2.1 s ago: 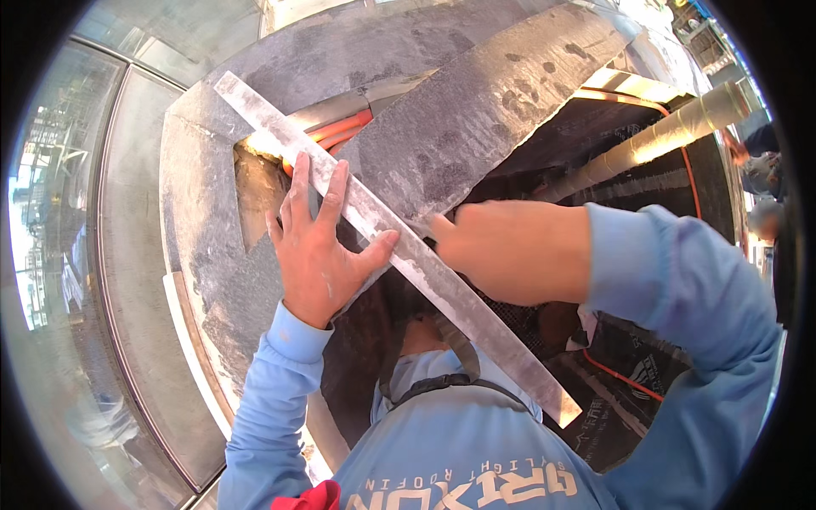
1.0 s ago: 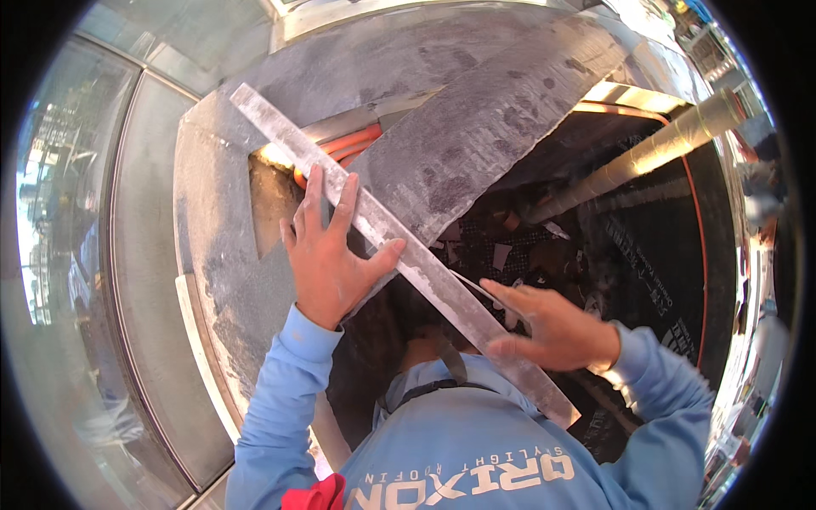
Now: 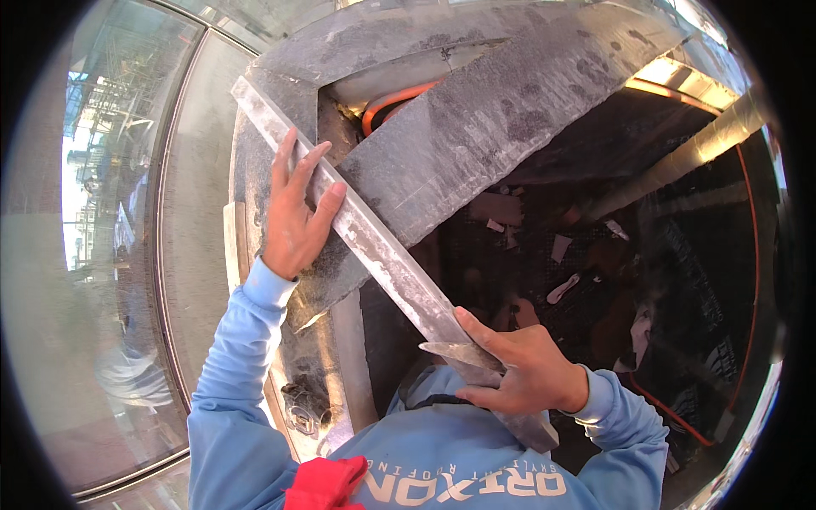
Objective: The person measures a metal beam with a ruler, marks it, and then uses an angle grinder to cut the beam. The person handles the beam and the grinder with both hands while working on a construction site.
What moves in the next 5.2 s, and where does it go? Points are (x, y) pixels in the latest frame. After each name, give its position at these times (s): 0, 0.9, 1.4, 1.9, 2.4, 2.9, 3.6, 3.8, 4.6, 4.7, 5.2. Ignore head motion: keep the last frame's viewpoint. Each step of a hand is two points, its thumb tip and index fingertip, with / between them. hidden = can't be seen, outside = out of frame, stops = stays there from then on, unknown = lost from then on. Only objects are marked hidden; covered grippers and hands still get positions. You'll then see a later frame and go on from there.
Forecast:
long metal straightedge: (389, 261) (413, 286) (404, 270) (403, 261) (403, 265) (407, 273) (414, 286) (385, 287) outside outside outside
thin metal marking blade: (453, 353) (480, 342) (433, 240) (415, 227) (406, 223) (443, 278) (483, 342) (471, 346) outside outside outside
left hand: (340, 186)/(325, 146) (363, 197)/(333, 136) (365, 198)/(338, 138) (370, 199)/(341, 138) (369, 198)/(341, 137) (369, 197)/(343, 139) (358, 190)/(338, 145) (302, 219)/(288, 171) (674, 257)/(717, 249) (686, 293)/(726, 282) (576, 352)/(606, 353)
right hand: (468, 396)/(459, 304) (464, 392)/(462, 302) (480, 313)/(456, 248) (474, 308)/(443, 229) (452, 293)/(422, 227) (434, 264)/(423, 240) (467, 397)/(495, 328) (490, 373)/(504, 346) outside outside outside

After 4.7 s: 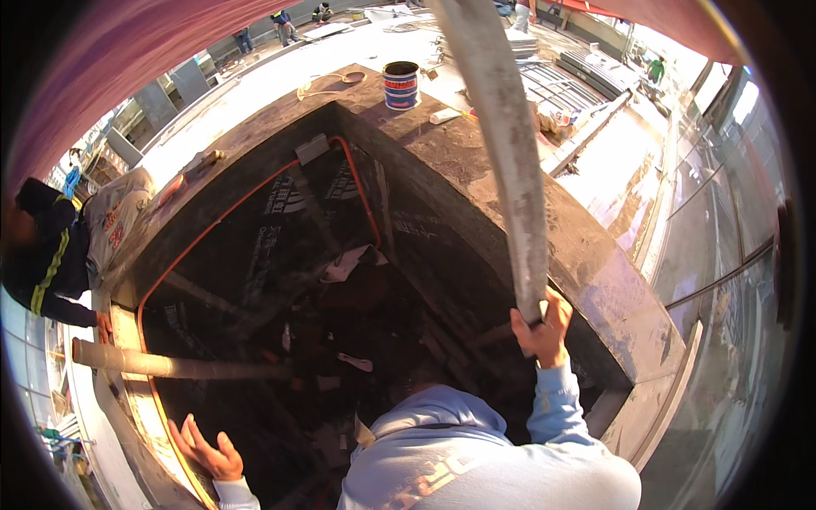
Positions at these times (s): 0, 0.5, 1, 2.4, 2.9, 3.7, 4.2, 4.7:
long metal straightedge: (507, 140) (558, 214) (503, 170) stops
thin metal marking blade: (525, 379) (596, 272) (630, 255) hidden hidden hidden hidden hidden
left hand: (216, 433)/(186, 417) (333, 418)/(315, 400) (348, 411)/(338, 396) (295, 479)/(285, 478) (258, 409)/(245, 405) (179, 200)/(165, 205) (170, 201)/(161, 205) (174, 201)/(165, 198)
right hand: (511, 311)/(535, 289) (577, 281)/(591, 281) (621, 272)/(637, 276) (281, 336)/(260, 305) (206, 198)/(196, 176) (247, 165)/(238, 169) (229, 108)/(226, 103) (229, 69)/(237, 61)

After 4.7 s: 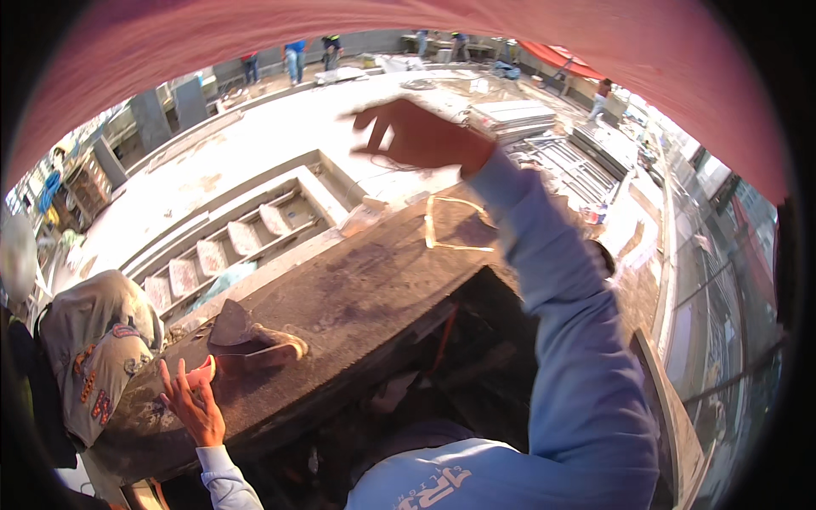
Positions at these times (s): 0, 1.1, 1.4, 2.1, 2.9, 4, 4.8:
left hand: (200, 378)/(177, 360) (200, 444)/(177, 428) (228, 462)/(195, 446) (211, 445)/(199, 439) (181, 419)/(170, 414) (188, 409)/(173, 399) (142, 398)/(130, 398)
right hand: (348, 160)/(357, 139) (392, 354)/(381, 311) (387, 369)/(372, 325) (378, 405)/(360, 366) (388, 322)/(397, 291) (386, 307)/(393, 280) (366, 300)/(372, 270)

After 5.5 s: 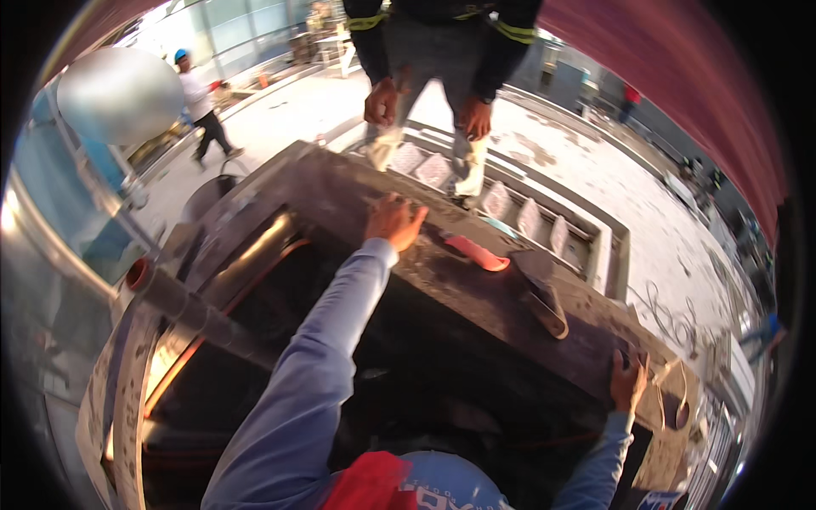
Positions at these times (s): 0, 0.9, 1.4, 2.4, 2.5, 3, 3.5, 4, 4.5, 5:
long gray slab strip: (130, 382) (130, 382) (130, 382) (130, 382) (130, 382) (119, 477) (120, 477) (130, 478) (135, 469) (121, 418)
left hand: (432, 209)/(412, 200) (370, 337)/(364, 319) (317, 422)/(302, 411) (127, 393)/(110, 392) (130, 388)/(114, 388) (136, 388)/(128, 391) (137, 390)/(137, 399) (137, 388)/(137, 393) (137, 389)/(137, 393) (128, 396)/(126, 400)
right hand: (625, 355)/(636, 346) (640, 348)/(647, 340) (392, 410)/(375, 380) (366, 398)/(368, 366) (352, 408)/(348, 378) (328, 398)/(312, 375) (337, 405)/(317, 386) (300, 441)/(275, 427) (278, 488)/(254, 474) (317, 472)/(298, 453)

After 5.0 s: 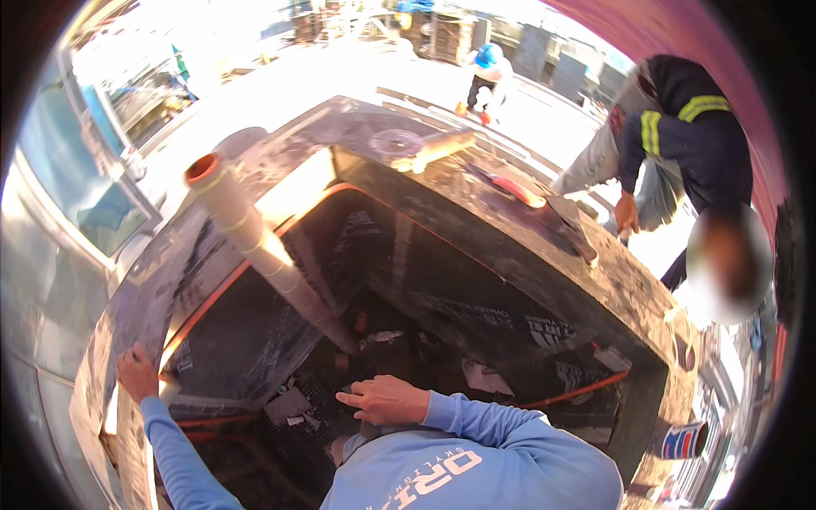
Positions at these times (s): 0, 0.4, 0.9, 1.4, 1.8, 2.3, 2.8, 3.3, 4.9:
long gray slab strip: (138, 351) (135, 334) (132, 340) (133, 333) (141, 336) (136, 337) hidden hidden (136, 336)
angle grinder: (430, 148) (430, 148) (430, 148) (430, 148) (430, 148) (430, 148) (430, 148) (430, 148) (613, 19)
left hand: (135, 345)/(131, 352) (131, 347)/(127, 354) (133, 348)/(129, 356) (132, 347)/(129, 355) (126, 363)/(121, 365) (137, 346)/(132, 348) (139, 339)/(135, 336) (129, 350)/(122, 346) (137, 351)/(130, 355)
right hand: (360, 418)/(340, 397) (395, 399)/(382, 374) (414, 408)/(401, 384) (417, 403)/(405, 379) (414, 401)/(400, 376) (419, 398)/(404, 374) (404, 395)/(393, 374) (434, 376)/(428, 354) (623, 35)/outside

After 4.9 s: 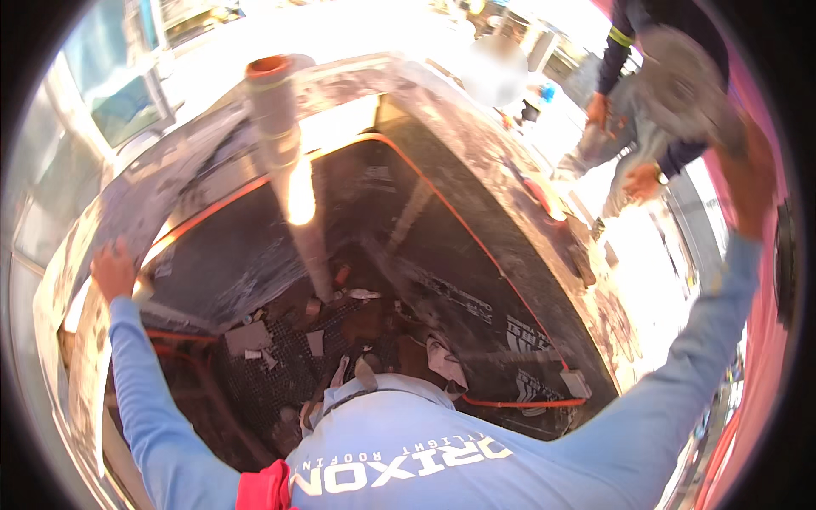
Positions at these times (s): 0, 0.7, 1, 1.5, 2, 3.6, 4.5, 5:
long gray slab strip: (127, 223) (102, 312) (102, 312) (102, 312) (102, 312) (102, 312) (102, 312) hidden
angle grinder: (704, 108) (385, 294) (257, 358) (225, 422) (214, 356) (358, 130) (554, 215) (547, 208)
left hand: (124, 239)/(114, 242) (333, 284)/(314, 231) (278, 364)/(310, 313) (199, 436)/(207, 405) (169, 366)/(194, 326) (365, 238)/(392, 205) (549, 236)/(562, 244) (522, 216)/(541, 232)

